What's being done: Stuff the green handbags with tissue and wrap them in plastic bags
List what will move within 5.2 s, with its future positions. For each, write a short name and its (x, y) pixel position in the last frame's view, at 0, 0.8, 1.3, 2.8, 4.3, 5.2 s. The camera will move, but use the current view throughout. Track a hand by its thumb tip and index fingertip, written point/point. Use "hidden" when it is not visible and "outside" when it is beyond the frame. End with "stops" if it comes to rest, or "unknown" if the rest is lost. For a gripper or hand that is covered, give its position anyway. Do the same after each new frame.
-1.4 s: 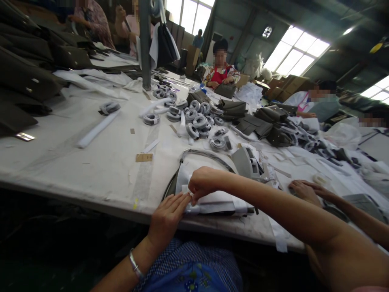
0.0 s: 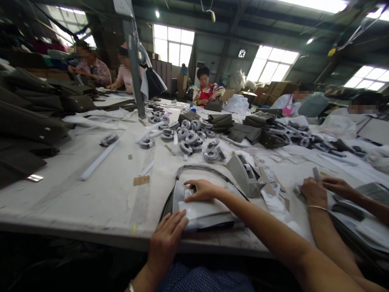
green handbag wrapped in tissue: (205, 211) (211, 215) (211, 210) (216, 209) stops
brown hang tag with string: (142, 180) (142, 180) (142, 180) (142, 180) (177, 202) (201, 190)
left hand: (179, 227)/(188, 219) (181, 229)/(191, 221) (175, 236)/(183, 220) (134, 187)/(131, 189) (182, 198)/(182, 189) (208, 199)/(204, 199)
right hand: (186, 205)/(183, 186) (196, 188)/(194, 184) (240, 199)/(239, 193) (230, 235)/(226, 220) (195, 223)/(188, 214) (236, 212)/(230, 201)

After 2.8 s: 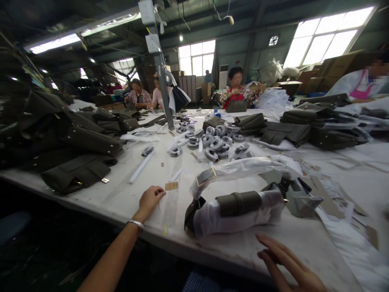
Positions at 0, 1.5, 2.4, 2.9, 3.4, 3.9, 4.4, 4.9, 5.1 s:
green handbag wrapped in tissue: (237, 211) (237, 211) (237, 211) (237, 211) (237, 211) (237, 211) (237, 211) (234, 220) (230, 217)
brown hang tag with string: (171, 186) (202, 214) (230, 204) (242, 207) (243, 213) (238, 231) (226, 221) (212, 191) (216, 196)
left hand: (166, 192)/(163, 194) (196, 209)/(199, 199) (227, 213)/(225, 213) (221, 194)/(219, 204) (223, 197)/(224, 203) (243, 203)/(249, 215) (213, 204)/(217, 211) (210, 194)/(214, 183) (204, 184)/(208, 179)
right hand: (264, 261)/(257, 242) (214, 237)/(207, 226) (265, 233)/(254, 219) (272, 229)/(265, 216) (269, 226)/(262, 211) (271, 246)/(255, 210) (247, 217)/(237, 216) (216, 190)/(211, 193) (215, 192)/(212, 189)

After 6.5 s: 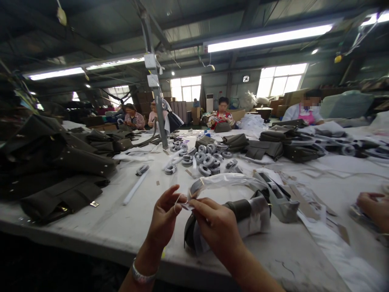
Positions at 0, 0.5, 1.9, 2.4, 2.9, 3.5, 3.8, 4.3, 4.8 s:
green handbag wrapped in tissue: (234, 219) (234, 219) (234, 219) (234, 219) (234, 219) (226, 225) (226, 230) (224, 229) (227, 231)
brown hang tag with string: (188, 207) (189, 208) (193, 217) (193, 217) (193, 217) hidden hidden hidden hidden
coiled strap in white wrap: hidden hidden (244, 164) (237, 168) (242, 178) (264, 217) (228, 191) (233, 186) (236, 188)
left hand: (181, 206)/(177, 188) (189, 214)/(196, 203) unknown
right hand: (196, 209)/(184, 199) (196, 213)/(184, 203) (270, 211)/(259, 209) (238, 172)/(240, 171) unknown

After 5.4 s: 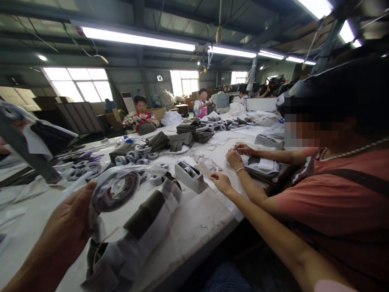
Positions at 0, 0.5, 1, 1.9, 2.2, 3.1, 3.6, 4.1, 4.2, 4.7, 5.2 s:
green handbag wrapped in tissue: (139, 231) (152, 223) (153, 224) (151, 234) (150, 234) (151, 236) (149, 240) (153, 240) (154, 239) (151, 243) (161, 232)
coiled strap in white wrap: (117, 190) (133, 205) (134, 199) (149, 200) (150, 198) (150, 201) (152, 204) (162, 201) (162, 201) stops
small cardboard strip: hidden (200, 168) (204, 163) (162, 213) (158, 220) (146, 211) (150, 210) (144, 208) (143, 207) (134, 208) (143, 212)
left hand: (103, 184)/(109, 186) (121, 196)/(124, 195) (121, 192)/(127, 194) (136, 203)/(145, 198) (134, 208)/(144, 197) (135, 207)/(141, 188) (136, 208)/(141, 193) (142, 217)/(143, 205) (139, 219)/(142, 210) (136, 214)/(141, 206) (127, 234)/(144, 204)
right hand: (210, 178)/(209, 178) (206, 176)/(207, 173) (209, 167)/(208, 168) (149, 210)/(146, 216) (148, 206)/(144, 214) (149, 205)/(142, 210) (156, 218)/(153, 210) (146, 214)/(145, 214) (147, 214)/(147, 214) (142, 218)/(144, 217) (142, 218)/(139, 217)

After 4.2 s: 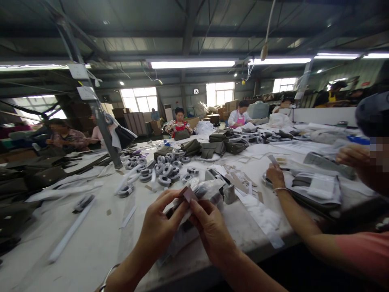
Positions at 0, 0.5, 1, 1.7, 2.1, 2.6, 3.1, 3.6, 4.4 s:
green handbag wrapped in tissue: (185, 231) (184, 234) (194, 225) (193, 223) (192, 216) (190, 208) (189, 209) (187, 211) (180, 220)
coiled strap in white wrap: (204, 195) (204, 196) (205, 196) (202, 193) (190, 192) (186, 189) (184, 188) (185, 185) (188, 192)
small cardboard strip: (189, 195) (183, 194) (189, 199) (188, 196) (180, 195) (178, 193) (177, 191) (178, 190) (179, 198)
piece of clear tape: hidden hidden hidden hidden hidden hidden (230, 189) (217, 192) (181, 204)
left hand: (188, 203)/(188, 197) (186, 198)/(187, 194) (179, 211)/(190, 193) (188, 206)/(186, 190) (179, 203)/(173, 187) (177, 200)/(172, 187) (177, 197)/(170, 185) (176, 198)/(171, 186) (175, 207)/(175, 194)
right hand: (192, 202)/(190, 203) (188, 203)/(186, 205) (189, 203)/(184, 204) (192, 202)/(187, 202) (219, 190)/(216, 201) (229, 174)/(227, 181) (230, 190)/(233, 194) (222, 196)/(219, 197) (182, 205)/(179, 208)

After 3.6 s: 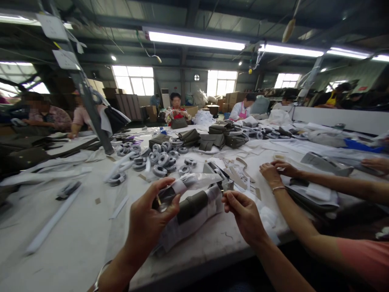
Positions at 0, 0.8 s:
green handbag wrapped in tissue: (188, 213) (181, 225)
coiled strap in white wrap: (187, 182) (191, 191)
small cardboard strip: (179, 187) (180, 198)
piece of clear tape: (221, 191) (182, 204)
left hand: (176, 197)/(170, 183) (174, 207)/(176, 194)
right hand: (227, 196)/(223, 196) (183, 206)/(179, 207)

